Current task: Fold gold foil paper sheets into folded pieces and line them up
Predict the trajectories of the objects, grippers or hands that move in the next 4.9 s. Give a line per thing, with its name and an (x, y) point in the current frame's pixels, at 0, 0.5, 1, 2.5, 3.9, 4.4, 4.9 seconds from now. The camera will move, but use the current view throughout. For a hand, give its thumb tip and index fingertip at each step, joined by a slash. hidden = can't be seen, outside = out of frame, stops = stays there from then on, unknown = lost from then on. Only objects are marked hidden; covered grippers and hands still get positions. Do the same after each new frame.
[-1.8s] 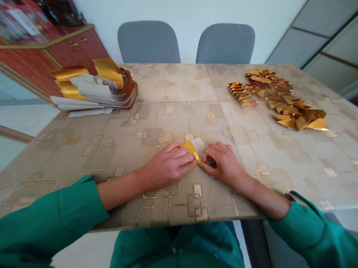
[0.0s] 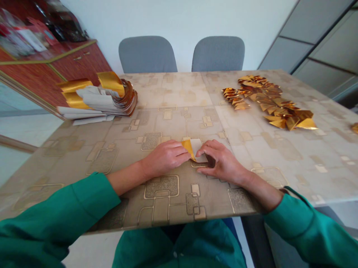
gold foil paper sheet: (193, 150) (189, 154) (190, 154) (189, 155) (187, 159) stops
left hand: (188, 157)/(188, 157) (182, 169)/(186, 165) (184, 179)/(190, 168) (183, 179)/(192, 169) (179, 166)/(181, 164) (177, 163)/(180, 163) (177, 163)/(180, 162)
right hand: (197, 168)/(198, 159) (196, 167)/(195, 167) (195, 161)/(198, 163) (192, 161)/(195, 152) (195, 162)/(187, 159) (194, 163)/(188, 159) (195, 165)/(188, 159)

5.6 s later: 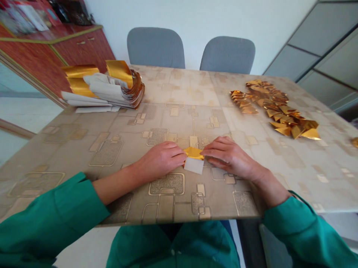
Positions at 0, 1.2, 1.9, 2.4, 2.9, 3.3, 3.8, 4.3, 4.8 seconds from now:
gold foil paper sheet: (194, 159) (191, 159) (191, 159) (191, 159) (189, 160) (189, 160) (192, 159) (194, 156) (192, 151)
left hand: (186, 162)/(185, 160) (190, 171)/(186, 167) (188, 165)/(184, 167) (188, 166)/(191, 164) (175, 174)/(191, 169) (170, 171)/(186, 172) (190, 172)/(188, 170) (191, 167)/(187, 165) (193, 167)/(191, 165)
right hand: (207, 160)/(200, 157) (195, 171)/(198, 171) (195, 165)/(200, 167) (197, 166)/(199, 168) (197, 166)/(198, 168) (198, 166)/(198, 168) (198, 166)/(198, 168) (200, 161)/(194, 160) (199, 159)/(191, 155)

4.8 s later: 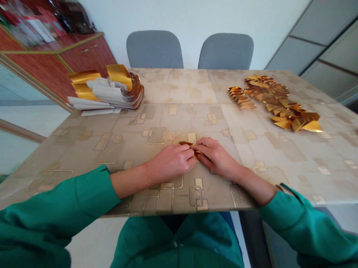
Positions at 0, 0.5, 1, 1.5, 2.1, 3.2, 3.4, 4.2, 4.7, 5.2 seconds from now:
gold foil paper sheet: (190, 147) (192, 148) (187, 153) (187, 154) (187, 152) (188, 152) (188, 152) (182, 151) (185, 155) (185, 155)
left hand: (191, 162)/(190, 161) (189, 153)/(186, 156) (181, 170)/(187, 167) (183, 178)/(188, 170) (184, 177)/(190, 168) (185, 178)/(191, 168) (186, 174)/(189, 167) (179, 162)/(180, 162) stops
right hand: (197, 154)/(190, 151) (204, 158)/(189, 152) (193, 165)/(190, 165) (190, 159)/(192, 161) (190, 156)/(193, 160) (196, 154)/(197, 147) (199, 151)/(196, 151) (190, 155)/(187, 153) (189, 158)/(190, 161) (192, 159)/(189, 161)

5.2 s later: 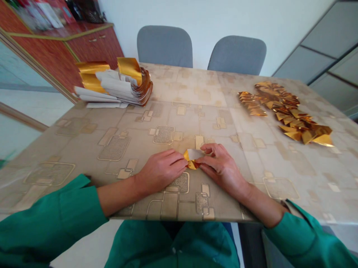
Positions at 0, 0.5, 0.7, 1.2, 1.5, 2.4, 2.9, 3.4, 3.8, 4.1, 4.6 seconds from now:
gold foil paper sheet: (192, 158) (191, 156) (192, 155) (190, 154) (189, 155) (194, 155) (195, 156) (194, 156) (193, 154) stops
left hand: (186, 166)/(186, 165) (187, 161)/(185, 163) (185, 159)/(185, 158) (184, 156)/(184, 155) (184, 156)/(182, 157) (186, 162)/(196, 159) (183, 160)/(192, 159) (181, 162)/(189, 159) (189, 156)/(191, 155) (190, 151)/(190, 151) (187, 151)/(194, 151)
right hand: (200, 163)/(196, 164) (199, 160)/(197, 162) (200, 157)/(196, 157) (195, 152)/(197, 152) (196, 154)/(198, 155) (201, 154)/(200, 157) (201, 162)/(199, 162) (204, 164)/(201, 159) (193, 156)/(198, 158) (192, 151)/(194, 154) (195, 151)/(197, 155)

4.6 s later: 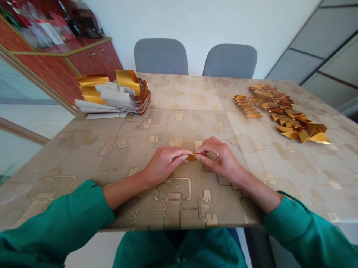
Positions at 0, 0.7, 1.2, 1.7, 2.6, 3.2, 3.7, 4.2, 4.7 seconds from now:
left hand: (187, 156)/(193, 156) (190, 162)/(192, 161) (183, 153)/(186, 155) (192, 156)/(188, 157) (192, 157)/(185, 155) (190, 161)/(190, 156) (192, 160)/(191, 158) (190, 160)/(190, 158) (188, 155)/(188, 151)
right hand: (194, 156)/(196, 160) (195, 157)/(199, 162) (200, 154)/(202, 160) (195, 157)/(194, 160) (193, 157)/(193, 152) (196, 159)/(193, 151) (195, 159)/(194, 156) (194, 159)/(193, 155) (199, 155)/(197, 153)

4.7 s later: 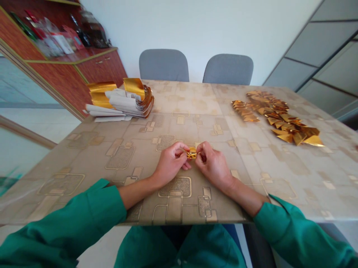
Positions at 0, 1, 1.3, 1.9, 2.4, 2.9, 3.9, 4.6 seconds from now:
gold foil paper sheet: (192, 153) (255, 128) (253, 123) stops
left hand: (189, 155)/(189, 152) (190, 153)/(190, 150) (190, 153)/(190, 151) (189, 153)/(190, 153) (188, 154)/(191, 155) (188, 154)/(192, 156) (134, 82)/(125, 87) (137, 91)/(134, 90)
right hand: (200, 156)/(198, 154) (260, 128)/(263, 129) (260, 125)/(261, 125) (259, 125)/(260, 122) (260, 125)/(259, 124) (256, 125)/(254, 127) (223, 139)/(217, 138) (220, 135)/(214, 135)

